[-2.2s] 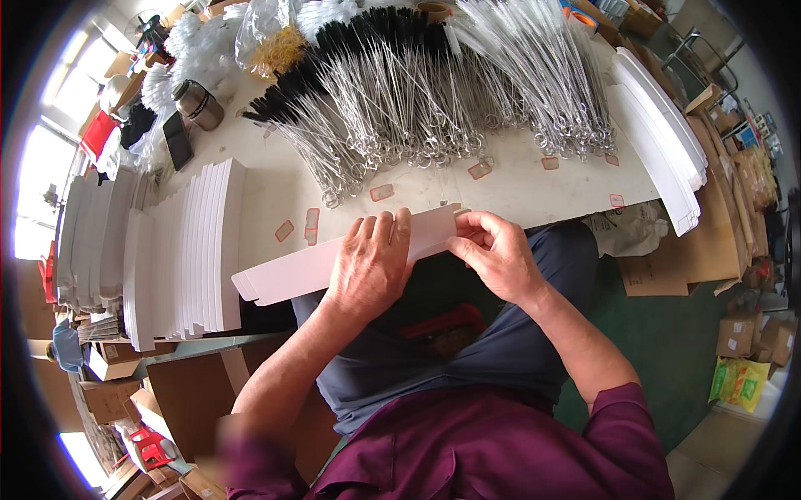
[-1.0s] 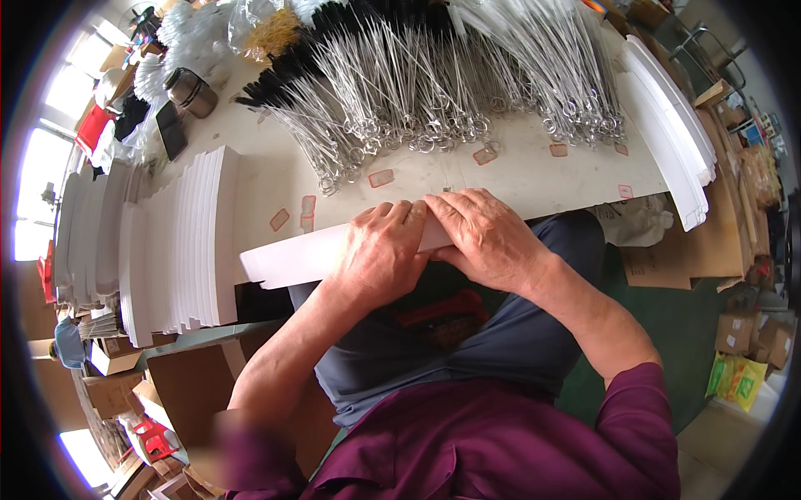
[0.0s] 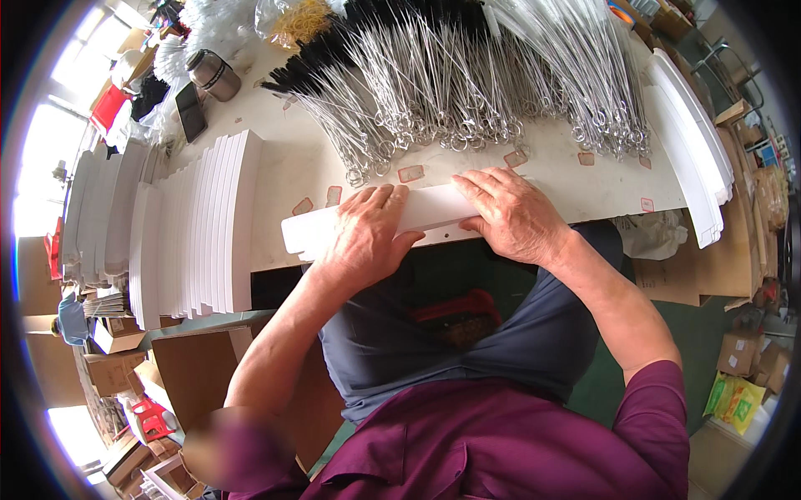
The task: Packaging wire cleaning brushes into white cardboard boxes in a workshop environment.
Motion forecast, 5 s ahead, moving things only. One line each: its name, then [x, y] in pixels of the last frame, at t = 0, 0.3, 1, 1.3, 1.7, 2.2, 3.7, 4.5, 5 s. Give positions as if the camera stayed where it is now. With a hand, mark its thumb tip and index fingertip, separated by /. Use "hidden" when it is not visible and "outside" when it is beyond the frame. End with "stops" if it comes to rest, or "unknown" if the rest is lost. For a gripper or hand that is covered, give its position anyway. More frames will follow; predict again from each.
long white cardboard box: [408, 211] [409, 210] [417, 226] [417, 227] [424, 234] [400, 295] [388, 337] [384, 353] [385, 356]
left hand: [413, 237]/[404, 188] [418, 228]/[406, 187] [422, 255]/[410, 203] [370, 262]/[347, 212] [341, 273]/[331, 230] [421, 310]/[404, 272] [437, 318]/[412, 271] [433, 317]/[417, 295] [438, 316]/[408, 266]
right hand: [467, 222]/[460, 180] [473, 219]/[461, 178] [440, 253]/[425, 198] [481, 236]/[481, 182] [507, 232]/[507, 188] [459, 272]/[453, 233] [440, 297]/[440, 296] [431, 306]/[433, 279] [428, 298]/[425, 293]

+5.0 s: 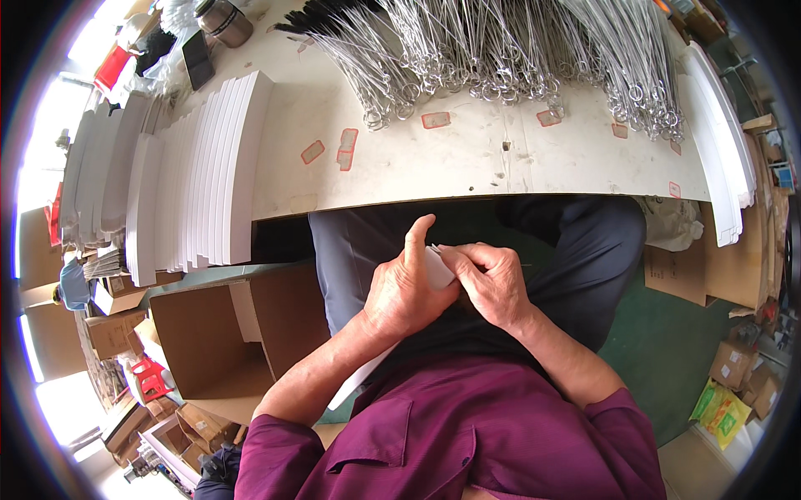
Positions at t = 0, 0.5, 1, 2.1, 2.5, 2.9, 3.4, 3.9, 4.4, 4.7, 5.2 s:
long white cardboard box: [393, 317] [398, 305] [382, 300] [384, 304] [382, 310] [386, 289] [284, 170] [284, 155] stops
bunch of black-bristled wire brushes: hidden hidden hidden hidden hidden hidden hidden hidden [331, 68] [320, 52] [302, 29]
left hand: [452, 278]/[424, 221] [453, 281]/[426, 228] [438, 284]/[422, 249] [439, 284]/[424, 241] [437, 284]/[422, 244] [429, 283]/[406, 231] [305, 122]/[270, 131] [374, 121]/[361, 131] [357, 110]/[355, 119] [341, 88]/[336, 96] [321, 44]/[316, 54]
right hand: [444, 258]/[441, 252] [437, 253]/[445, 251] [448, 245]/[449, 250] [440, 260]/[443, 232] [428, 277]/[435, 233] [449, 231]/[451, 201] [496, 150]/[498, 144] [496, 152]/[497, 149] [496, 155]/[496, 151] [476, 142]/[477, 136] [371, 102]/[366, 67]

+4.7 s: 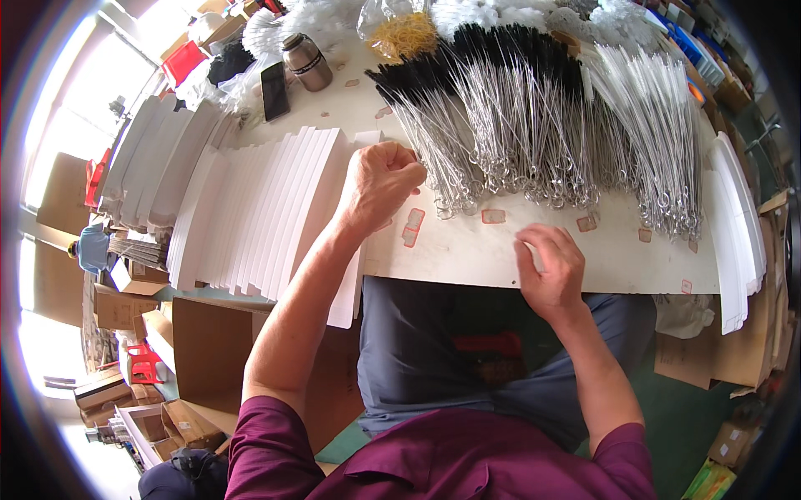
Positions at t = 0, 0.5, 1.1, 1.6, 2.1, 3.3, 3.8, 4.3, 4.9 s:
bunch of black-bristled wire brushes: [403, 131] [394, 109] [316, 60] [286, 81] [398, 149] [688, 244] [688, 245] [686, 245] [683, 237]
bunch of white-bristled wire brushes: hidden hidden hidden hidden hidden hidden [640, 141] [638, 138] [618, 126]
left hand: [417, 170]/[410, 176] [410, 129]/[403, 136] [244, 51]/[269, 45] [153, 65]/[192, 46] [321, 176]/[321, 176] [621, 222]/[612, 223] [653, 190]/[635, 193] [643, 182]/[638, 186] [607, 169]/[599, 170]
right hand: [523, 240]/[525, 235] [436, 185]/[436, 150] [436, 178]/[438, 143] [434, 162]/[438, 159] [475, 237]/[425, 181] [687, 242]/[668, 236] [681, 244]/[661, 239] [680, 243]/[659, 239] [676, 239]/[655, 235]

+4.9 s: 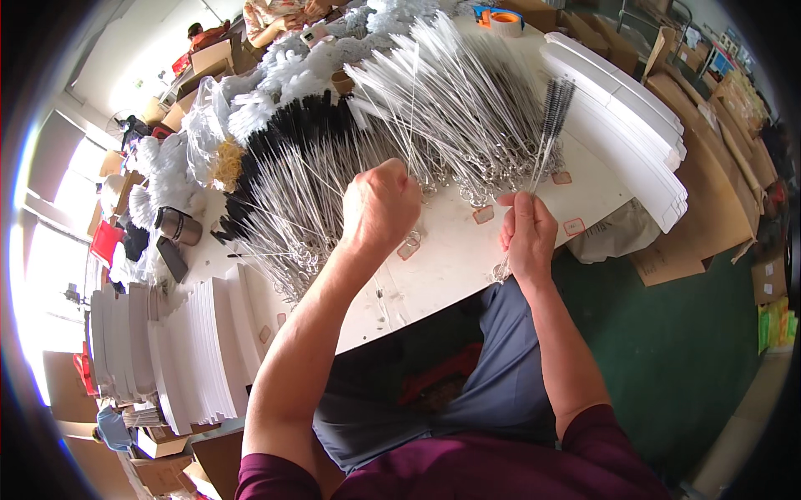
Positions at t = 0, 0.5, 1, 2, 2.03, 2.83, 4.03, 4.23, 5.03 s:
long white cardboard box: [245, 327] [245, 327] [245, 327] [245, 327] [245, 327] [245, 327] [259, 339] [256, 340] [235, 336]
bunch of black-bristled wire brushes: [534, 181] [475, 121] [472, 117] [359, 314] [361, 313] [355, 328] [375, 331] [378, 334] [377, 406]
bunch of white-bristled wire brushes: [390, 135] [333, 101] [232, 276] [341, 336] [343, 334] [351, 332] [372, 333] [374, 336] [375, 410]
left hand: [403, 182]/[398, 189] [313, 112]/[314, 109] [108, 129]/[138, 117] [250, 263]/[251, 265] [254, 262]/[253, 266] [268, 271]/[269, 275] [273, 348]/[256, 357] [258, 348]/[260, 357] [224, 348]/[240, 312]
right hand: [524, 191]/[501, 202] [467, 120]/[450, 135] [456, 117]/[443, 134] [368, 333]/[359, 351] [370, 332]/[362, 350] [378, 340]/[364, 333] [387, 341]/[387, 352] [388, 345]/[390, 354] [389, 412]/[394, 424]

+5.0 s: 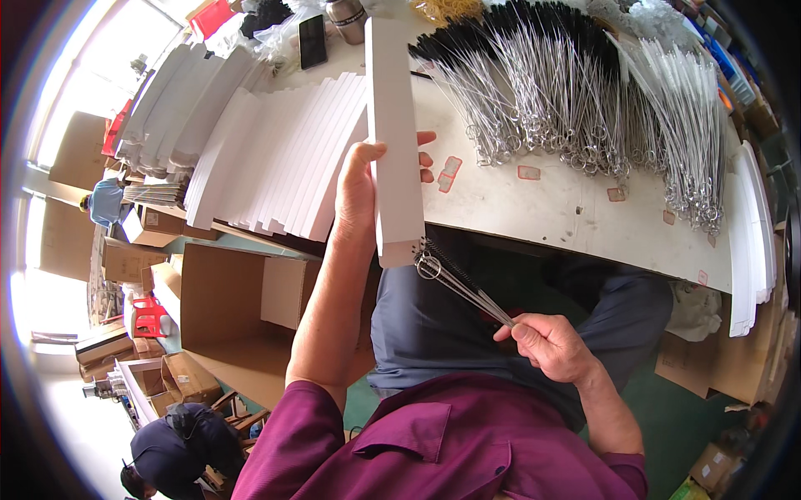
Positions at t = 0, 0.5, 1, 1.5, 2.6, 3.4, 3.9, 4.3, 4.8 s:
long white cardboard box: [394, 144] [370, 149] [378, 153] [416, 186] [426, 307] [443, 307] [438, 310] [442, 312] [444, 314]
bunch of black-bristled wire brushes: [498, 312] [498, 307] [498, 298] [506, 274] [516, 297] [514, 293] [511, 296] hidden hidden
bunch of white-bristled wire brushes: [493, 315] [494, 309] [496, 301] [506, 277] [522, 297] [520, 291] [516, 294] [514, 300] hidden
left hand: [381, 145]/[416, 126] [375, 136]/[390, 122] [385, 148]/[416, 144] [434, 194]/[462, 203] [463, 317]/[467, 284] [477, 315]/[481, 271] [471, 320]/[477, 274] [477, 325]/[480, 279] [481, 323]/[485, 281]
right hand: [514, 325]/[500, 341] [513, 318]/[501, 338] [511, 309]/[500, 329] [486, 281]/[484, 282] [549, 299]/[564, 278] [555, 265]/[542, 266] [545, 275]/[538, 281] [520, 288]/[529, 281] [510, 293]/[522, 288]

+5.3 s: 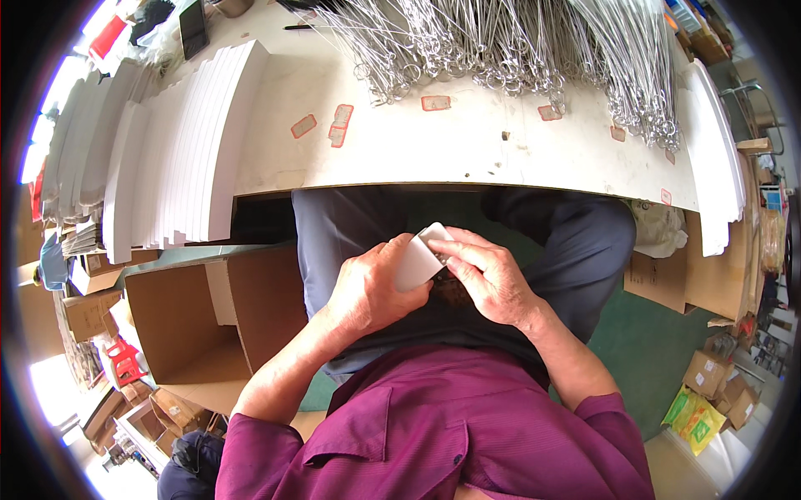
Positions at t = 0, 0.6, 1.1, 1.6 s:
left hand: [422, 283]/[412, 239] [425, 283]/[421, 238] [433, 285]/[432, 236] [430, 286]/[416, 226]

